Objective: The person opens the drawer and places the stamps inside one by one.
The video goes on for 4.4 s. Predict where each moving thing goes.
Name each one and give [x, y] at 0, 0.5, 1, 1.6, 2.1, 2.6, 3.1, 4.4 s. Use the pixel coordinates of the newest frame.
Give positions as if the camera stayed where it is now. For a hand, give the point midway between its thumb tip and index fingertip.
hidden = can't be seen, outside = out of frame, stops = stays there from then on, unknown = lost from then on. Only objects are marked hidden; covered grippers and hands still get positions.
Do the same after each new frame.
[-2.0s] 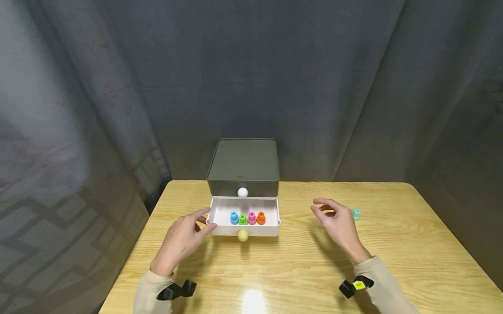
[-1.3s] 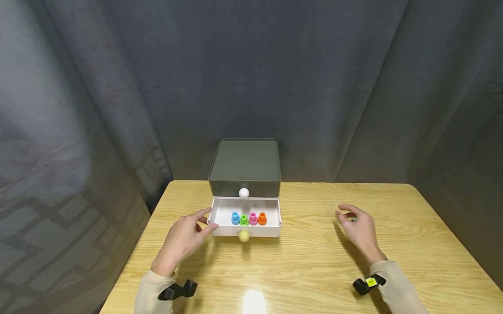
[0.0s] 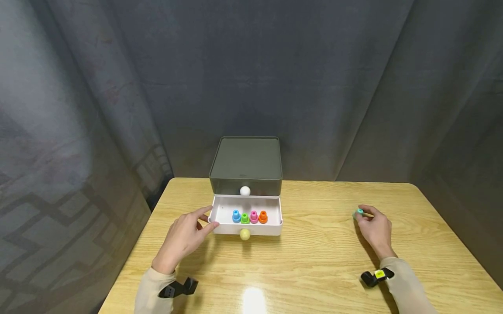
teal stamp: [359, 212] [358, 213] [355, 212] [340, 206] [332, 206] [324, 205] [316, 204] [280, 199]
right hand: [364, 211] [364, 211] [361, 209] [345, 205] [336, 203] [328, 204] [319, 202] [284, 199]

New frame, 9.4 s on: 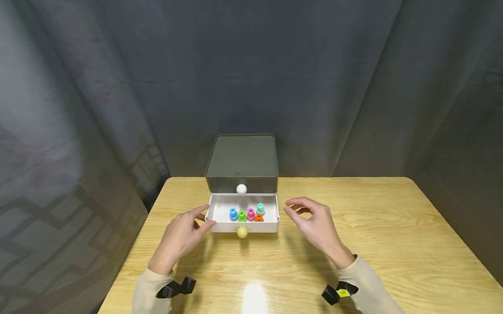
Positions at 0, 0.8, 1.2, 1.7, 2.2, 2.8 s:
white drawer with yellow knob: [243, 218] [243, 218] [243, 218] [242, 217] [243, 209] [243, 204]
left hand: [213, 215] [216, 214] [243, 237] [244, 235] [244, 224] [245, 215]
right hand: [289, 209] [297, 215] [307, 220] [313, 224] [316, 225] [316, 228]

